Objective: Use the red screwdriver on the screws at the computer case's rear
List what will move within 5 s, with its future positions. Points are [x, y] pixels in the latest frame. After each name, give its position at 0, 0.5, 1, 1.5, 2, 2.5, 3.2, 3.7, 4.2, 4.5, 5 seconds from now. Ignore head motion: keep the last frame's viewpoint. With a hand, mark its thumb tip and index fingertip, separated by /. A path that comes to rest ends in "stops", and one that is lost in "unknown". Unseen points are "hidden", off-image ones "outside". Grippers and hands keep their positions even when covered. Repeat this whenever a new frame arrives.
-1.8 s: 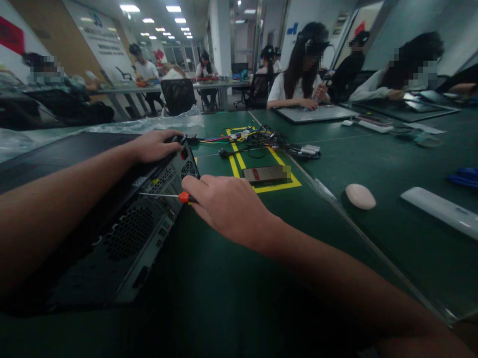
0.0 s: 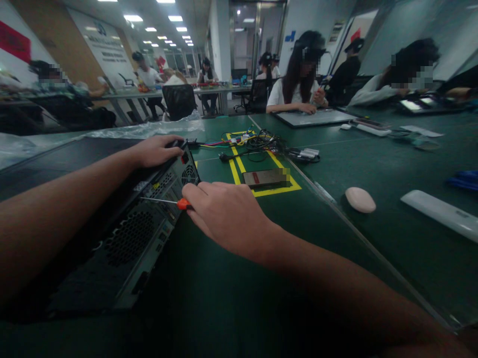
right hand: [192, 199]/[189, 201] [190, 197]/[184, 197] [182, 199]/[197, 204] [194, 196]/[189, 196] [191, 196]/[191, 199] [191, 197]/[193, 200] [186, 201]/[197, 205] [191, 204]/[188, 204] [189, 203]/[180, 203] [189, 203]/[183, 203] [196, 210]/[193, 209]

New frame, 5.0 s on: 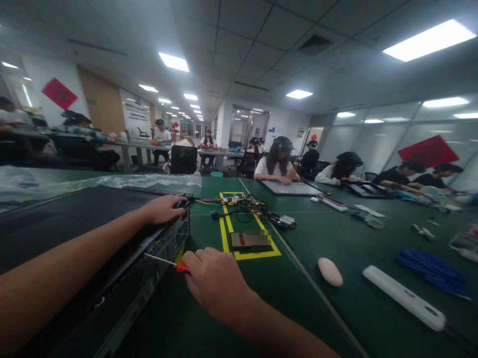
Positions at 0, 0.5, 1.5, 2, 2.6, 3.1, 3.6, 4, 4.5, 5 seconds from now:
right hand: [185, 270]/[183, 268] [183, 271]/[184, 269] [185, 258]/[178, 257] [186, 254]/[180, 253] [179, 259]/[182, 259] [175, 259]/[179, 262] [185, 257]/[175, 250] [185, 258]/[176, 251] [183, 260]/[178, 254] [177, 261]/[179, 260]

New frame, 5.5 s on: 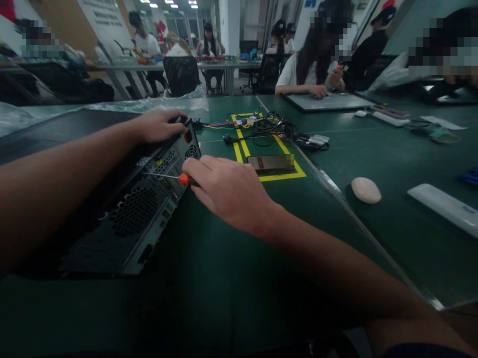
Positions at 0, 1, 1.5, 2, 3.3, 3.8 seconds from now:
right hand: [193, 174]/[177, 166] [194, 174]/[184, 171] [194, 176]/[189, 172] [188, 177]/[196, 181] [199, 174]/[189, 171] [198, 172]/[190, 172]

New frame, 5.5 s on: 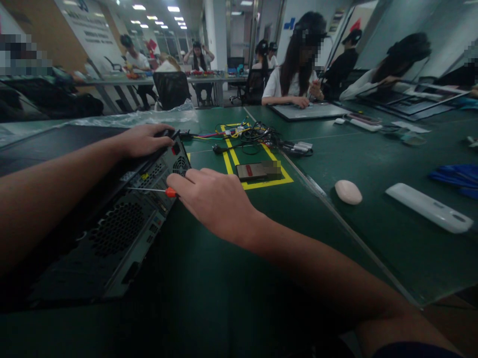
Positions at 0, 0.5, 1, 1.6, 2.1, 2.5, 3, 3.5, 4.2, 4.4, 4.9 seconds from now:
right hand: [179, 186]/[172, 186] [177, 187]/[174, 188] [178, 186]/[174, 187] [169, 193]/[173, 185] [181, 185]/[171, 184] [181, 185]/[174, 185] [170, 192]/[180, 197] [181, 187]/[172, 187] [180, 185]/[174, 187] [179, 186]/[173, 188] [169, 188]/[179, 193]

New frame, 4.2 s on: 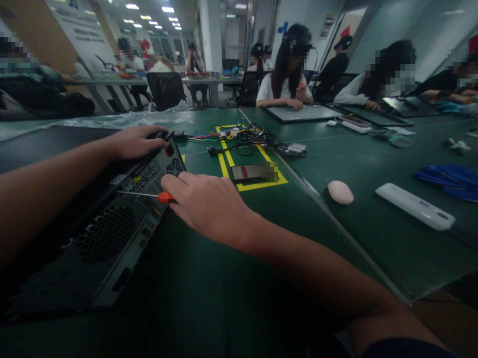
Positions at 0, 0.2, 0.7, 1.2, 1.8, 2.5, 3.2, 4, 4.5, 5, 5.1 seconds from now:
right hand: [173, 188]/[166, 190] [172, 189]/[166, 190] [161, 191]/[173, 196] [174, 196]/[175, 193] [166, 200]/[174, 197] [170, 195]/[162, 192] [172, 186]/[163, 184] [173, 185]/[178, 192] [171, 193]/[167, 188] [175, 189]/[171, 187] [174, 189]/[170, 188]

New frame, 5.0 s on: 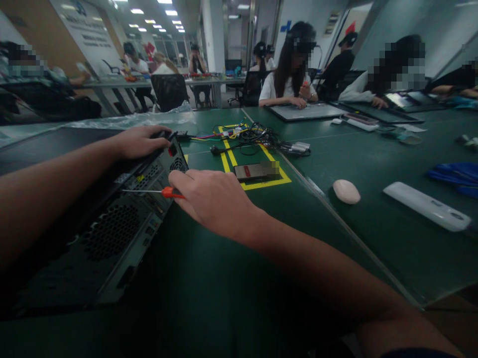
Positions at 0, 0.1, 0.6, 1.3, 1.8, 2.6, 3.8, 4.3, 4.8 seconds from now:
right hand: [177, 188]/[174, 187] [176, 188]/[173, 187] [179, 187]/[178, 191] [170, 191]/[179, 197] [175, 187]/[174, 189] [170, 194]/[171, 186] [175, 191]/[180, 192] [170, 200]/[175, 192] [179, 189]/[178, 191]

